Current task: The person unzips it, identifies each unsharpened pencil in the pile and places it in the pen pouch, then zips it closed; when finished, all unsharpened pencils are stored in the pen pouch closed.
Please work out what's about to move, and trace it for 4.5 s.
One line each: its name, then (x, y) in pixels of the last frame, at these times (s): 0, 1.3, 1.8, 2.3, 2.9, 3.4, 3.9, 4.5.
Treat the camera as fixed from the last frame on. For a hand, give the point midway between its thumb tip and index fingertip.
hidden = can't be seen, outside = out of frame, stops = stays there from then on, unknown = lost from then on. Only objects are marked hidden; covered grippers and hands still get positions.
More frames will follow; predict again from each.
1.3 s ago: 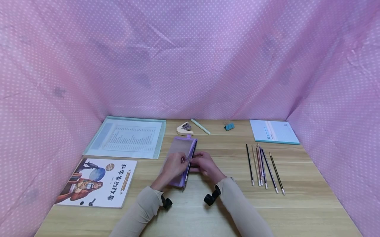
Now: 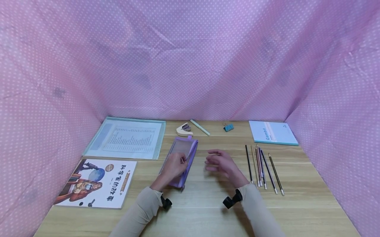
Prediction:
right hand: (208, 156) (262, 154) (271, 159) (275, 162) (270, 166) stops

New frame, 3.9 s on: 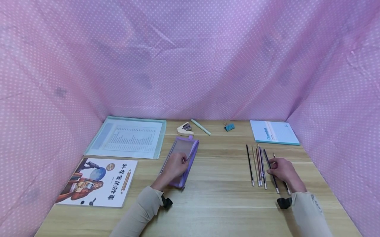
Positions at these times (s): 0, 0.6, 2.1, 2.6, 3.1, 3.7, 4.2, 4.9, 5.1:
dark blue pencil: (271, 171) (273, 171) (265, 162) (255, 161) (244, 161) (232, 161) (224, 162) (212, 162) (208, 163)
right hand: (270, 168) (272, 168) (266, 160) (256, 158) (245, 158) (231, 159) (223, 159) (211, 160) (207, 160)

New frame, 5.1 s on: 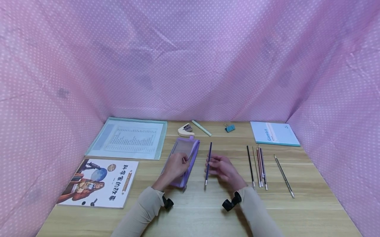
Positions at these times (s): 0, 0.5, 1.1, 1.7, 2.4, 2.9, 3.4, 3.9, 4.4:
dark blue pencil: (208, 163) (202, 164) (196, 165) (192, 163) hidden hidden hidden hidden hidden
right hand: (208, 161) (201, 162) (195, 161) (191, 160) (191, 159) (195, 158) (209, 155) (224, 153) (243, 151)

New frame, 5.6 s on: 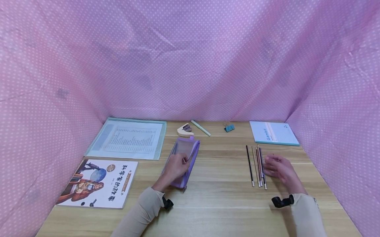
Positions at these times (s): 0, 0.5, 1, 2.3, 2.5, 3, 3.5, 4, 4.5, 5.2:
purple patterned pencil: (263, 169) (263, 169) (263, 168) (267, 170) (270, 170) (271, 170) (271, 170) (272, 170) (271, 168) (269, 165)
right hand: (265, 159) (267, 162) (266, 164) (269, 164) (270, 165) (271, 166) (272, 167) (274, 166) (271, 165) (271, 161)

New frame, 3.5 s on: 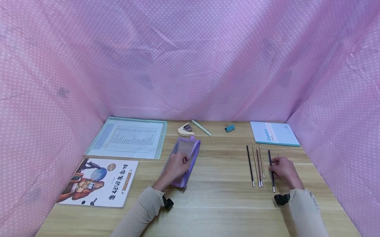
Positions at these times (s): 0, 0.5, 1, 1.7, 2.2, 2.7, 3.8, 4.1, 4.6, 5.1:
purple patterned pencil: (271, 170) (273, 171) (271, 169) (270, 166) (266, 164) (256, 165) (230, 165) (225, 165) (215, 166) (207, 166)
right hand: (273, 167) (274, 166) (271, 166) (272, 161) (267, 160) (257, 160) (229, 159) (223, 160) (214, 161) (205, 162)

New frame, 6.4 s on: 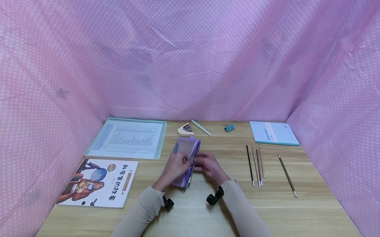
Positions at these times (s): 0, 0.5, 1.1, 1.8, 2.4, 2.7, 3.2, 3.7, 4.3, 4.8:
right hand: (193, 158) (191, 158) (192, 157) (208, 154) (226, 152) (239, 152) (249, 154) (260, 158) (274, 160) (266, 158)

